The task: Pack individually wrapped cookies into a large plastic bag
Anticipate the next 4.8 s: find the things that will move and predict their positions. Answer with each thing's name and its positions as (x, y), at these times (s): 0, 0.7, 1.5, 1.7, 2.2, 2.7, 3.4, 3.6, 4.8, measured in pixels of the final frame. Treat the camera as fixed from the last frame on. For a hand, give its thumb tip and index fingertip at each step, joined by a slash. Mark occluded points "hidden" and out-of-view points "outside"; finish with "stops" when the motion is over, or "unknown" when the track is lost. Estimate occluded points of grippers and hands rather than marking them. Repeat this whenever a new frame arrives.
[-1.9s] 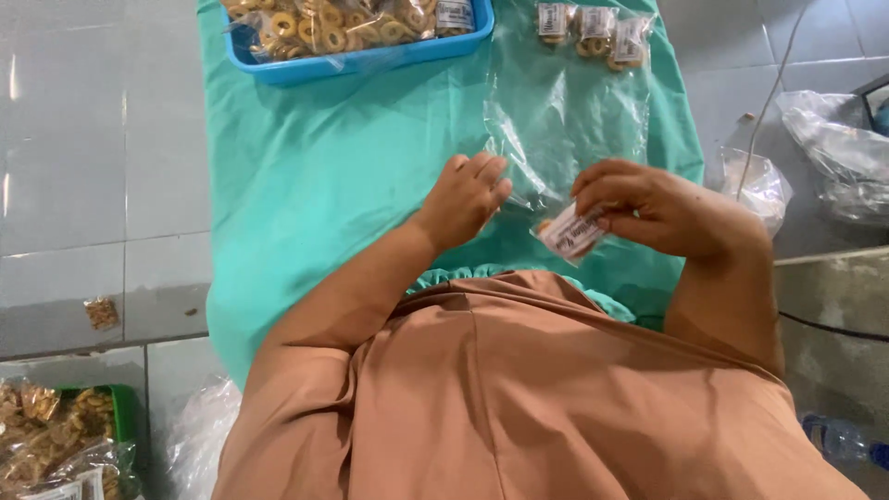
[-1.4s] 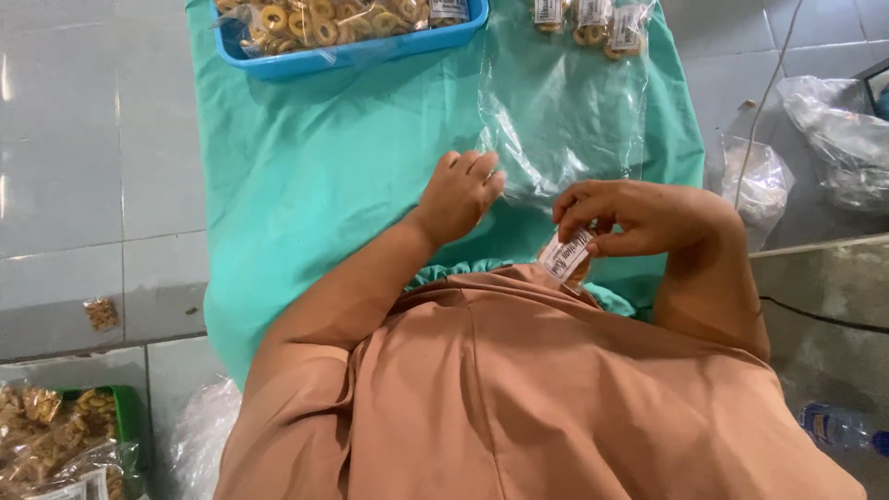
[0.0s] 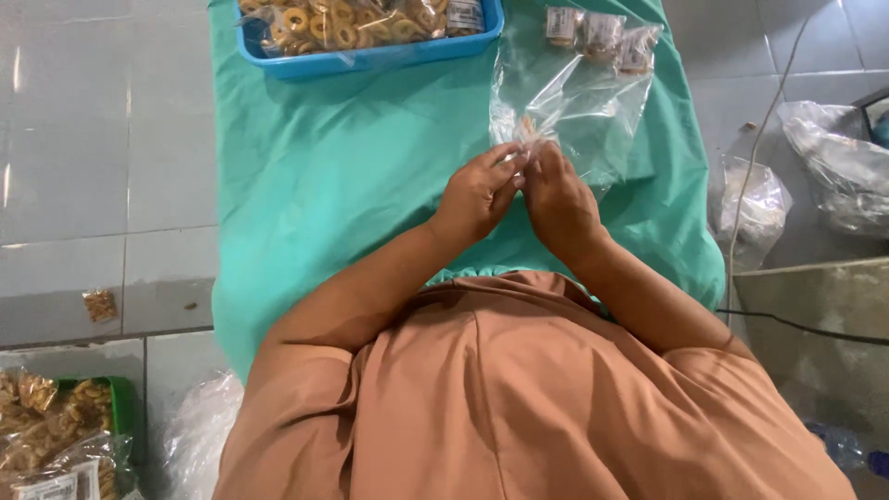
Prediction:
small labeled packet of ring cookies: (531, 139) (532, 127) (529, 52) (532, 42) (524, 34) (529, 22) stops
large clear plastic bag: (572, 100) (575, 102) (576, 91) (582, 93) (581, 92) (584, 87) (582, 100) (581, 105) (583, 114)
left hand: (523, 180)/(529, 157) (534, 194)/(543, 172) (528, 198)/(540, 174) (527, 195)/(539, 173) (528, 198)/(538, 178) (526, 200)/(535, 181) (532, 204)/(538, 179) (526, 202)/(535, 182) (493, 220)/(520, 191)
right hand: (518, 178)/(536, 160) (537, 156)/(536, 127) (521, 74)/(514, 73) (524, 68)/(529, 44) (526, 62)/(521, 51) (562, 59)/(553, 43) (551, 184)/(556, 147) (574, 206)/(572, 171) (611, 80)/(604, 60)

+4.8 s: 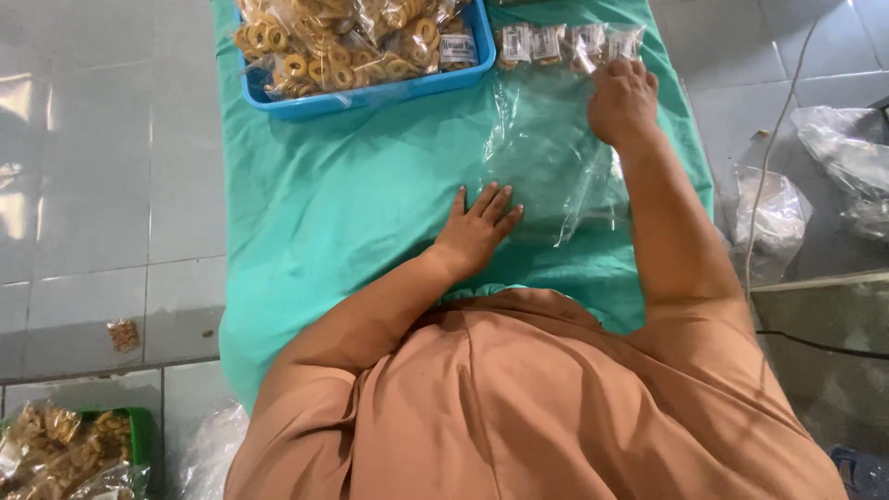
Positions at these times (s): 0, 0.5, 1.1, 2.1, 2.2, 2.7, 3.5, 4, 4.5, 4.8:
small labeled packet of ring cookies: hidden hidden (417, 55) (489, 162) (486, 160) (474, 158) (484, 161) (487, 165) (489, 168) (483, 164)
left hand: (492, 235)/(517, 206) (495, 237)/(521, 205) (510, 230)/(514, 177) (474, 164)/(479, 147) (475, 164)/(477, 146) (456, 151)/(460, 151) (481, 169)/(466, 155) (484, 174)/(473, 167) (484, 168)/(476, 141) (470, 170)/(468, 147)
right hand: (601, 97)/(593, 78) (440, 76)/(438, 43) (410, 57)/(410, 57) (539, 153)/(533, 127) (519, 175)/(521, 133) (473, 192)/(476, 170) (507, 176)/(503, 164) (499, 181)/(504, 164) (510, 170)/(512, 164) (509, 186)/(511, 120)

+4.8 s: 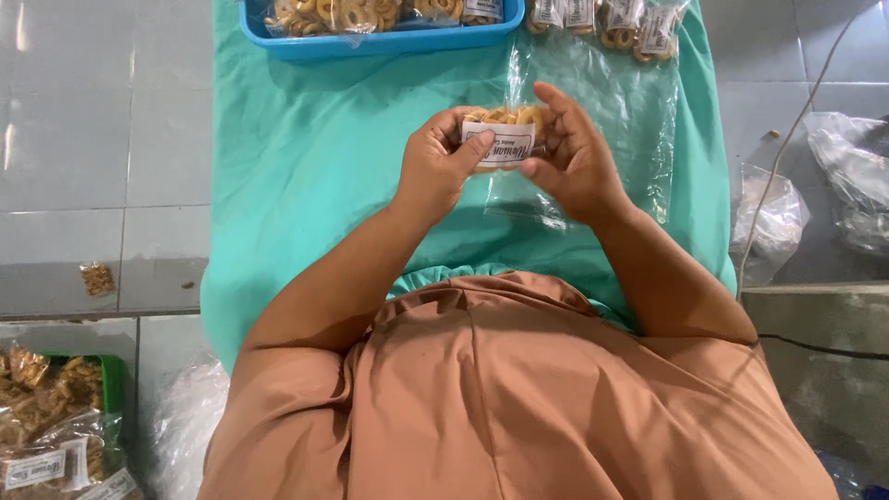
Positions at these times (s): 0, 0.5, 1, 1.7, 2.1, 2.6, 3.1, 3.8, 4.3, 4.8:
small labeled packet of ring cookies: hidden hidden (594, 162) (612, 204) (575, 237) (598, 176) (603, 134) (594, 113) (606, 114) (641, 109)
large clear plastic bag: (593, 108) (593, 108) (593, 108) (596, 116) (615, 106) (613, 104) (608, 107) (602, 107) (606, 107) (611, 100)
left hand: (486, 142)/(487, 117) (497, 140)/(499, 125) (508, 168)/(513, 141) (520, 203)/(516, 201) (531, 171)/(529, 175) (539, 171)/(538, 167) (542, 176)/(545, 169) (513, 182)/(525, 150) (519, 176)/(529, 164) (511, 173)/(525, 160)
right hand: (527, 164)/(537, 91) (535, 145)/(534, 109) (562, 172)/(557, 134) (607, 202)/(598, 201) (578, 240)/(574, 235) (579, 210)/(572, 177) (590, 194)/(584, 178) (538, 175)/(553, 134) (533, 164)/(550, 127) (569, 135)/(602, 99)

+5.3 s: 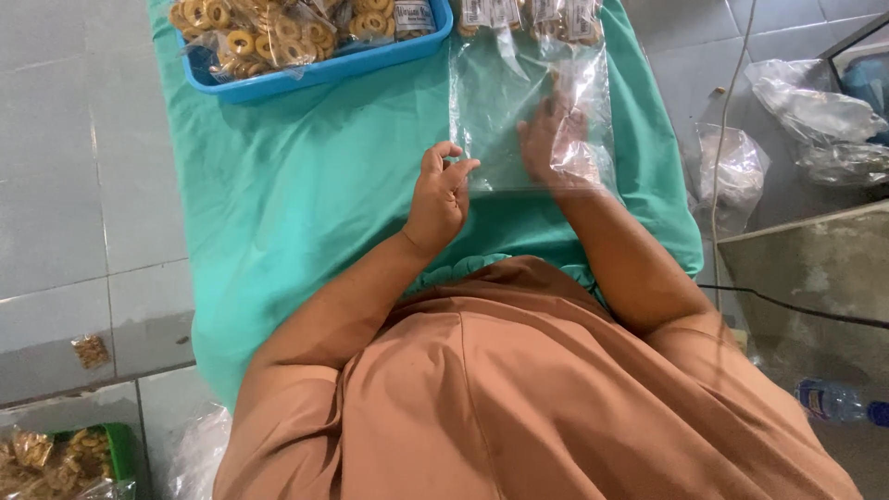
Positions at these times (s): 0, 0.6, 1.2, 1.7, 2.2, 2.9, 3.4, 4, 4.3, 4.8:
small labeled packet of ring cookies: (574, 81) (585, 61) (582, 90) stops
small labeled packet of ring cookies: hidden hidden hidden hidden hidden (452, 172) (454, 184) (460, 171) (458, 177) (445, 152)
large clear plastic bag: (531, 94) (535, 94) (537, 99) (531, 114) (520, 131) stops
left hand: (464, 175)/(477, 163) (466, 184)/(480, 171) (470, 187)/(482, 176) (486, 227)/(477, 157) (471, 229)/(465, 188) (436, 159)/(410, 100) (454, 178)/(459, 154) (436, 164)/(436, 143) (428, 162)/(432, 155) (416, 155)/(422, 156)
right hand: (523, 125)/(546, 93) (520, 102)/(560, 77) (505, 134)/(546, 90) (478, 235)/(511, 233) (410, 69)/(386, 50) (510, 138)/(471, 122) (535, 146)/(505, 114) (503, 161)/(481, 153) stops

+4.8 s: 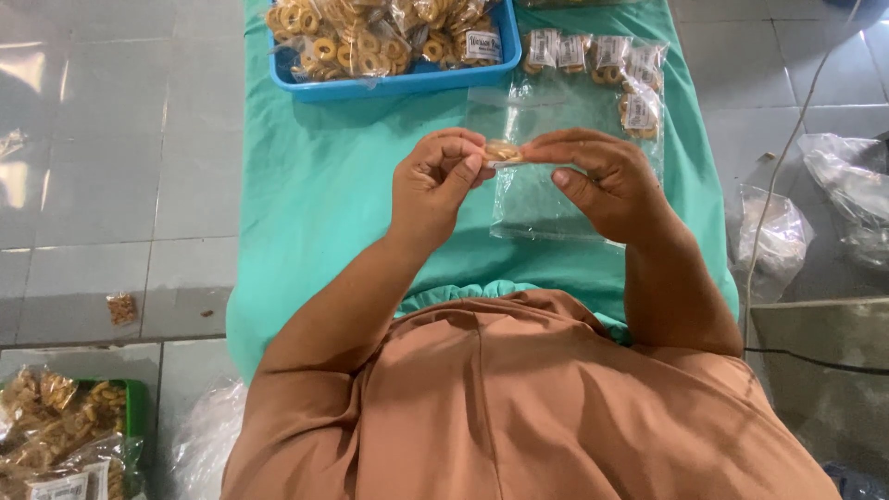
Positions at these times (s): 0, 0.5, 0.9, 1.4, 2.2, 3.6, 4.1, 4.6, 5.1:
small labeled packet of ring cookies: (501, 153) (511, 159) (505, 160) (501, 177) (499, 177) (506, 180) (511, 186) (493, 180) (496, 161)
left hand: (473, 153)/(478, 155) (507, 199)/(501, 194) (504, 184)/(473, 131) (507, 188)/(493, 163) (501, 180)/(494, 155) (508, 190)/(494, 195) (508, 199)/(500, 191) (480, 174)/(469, 134) (493, 182)/(448, 111)
right hand: (552, 167)/(531, 158) (539, 170)/(547, 92) (525, 181)/(554, 86) (511, 184)/(514, 153) (503, 198)/(513, 137) (508, 204)/(506, 167) (519, 198)/(514, 163) (512, 194)/(505, 197) (511, 185)/(517, 151)

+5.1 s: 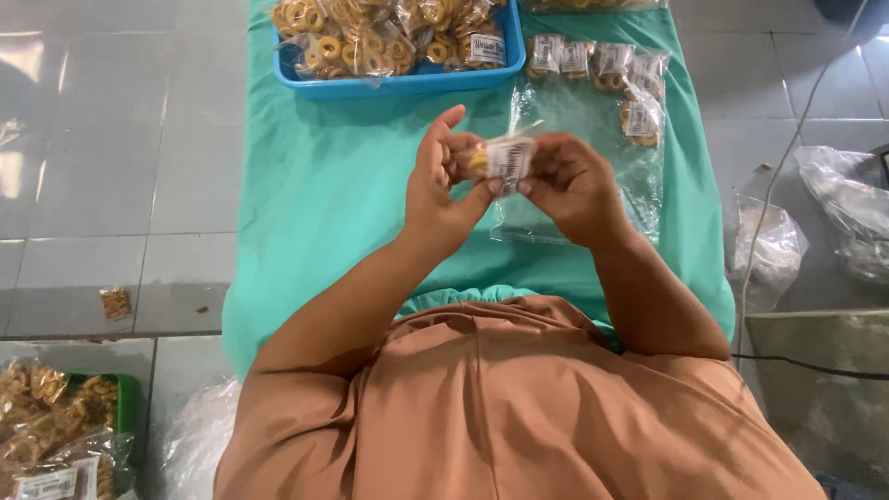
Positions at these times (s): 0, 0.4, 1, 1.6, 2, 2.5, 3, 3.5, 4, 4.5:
small labeled packet of ring cookies: (501, 162) (510, 173) (508, 192) (500, 186) (499, 193) (499, 201) (496, 207) (494, 204) stops
left hand: (498, 183)/(455, 111) (497, 180)/(490, 154) (495, 199)/(506, 168) (500, 205)/(505, 175) (499, 212)/(504, 179) (497, 221)/(505, 190) (493, 226)/(505, 196) (497, 218)/(502, 189) (499, 217)/(502, 190) (495, 210)/(500, 189)
right hand: (515, 187)/(522, 153) (572, 154)/(526, 144) (575, 148)/(584, 93) (586, 156)/(609, 123) (607, 147)/(592, 119) (599, 184)/(569, 171) (592, 205)/(555, 204) (584, 210)/(543, 205) (582, 219)/(537, 206) (581, 218)/(538, 204)

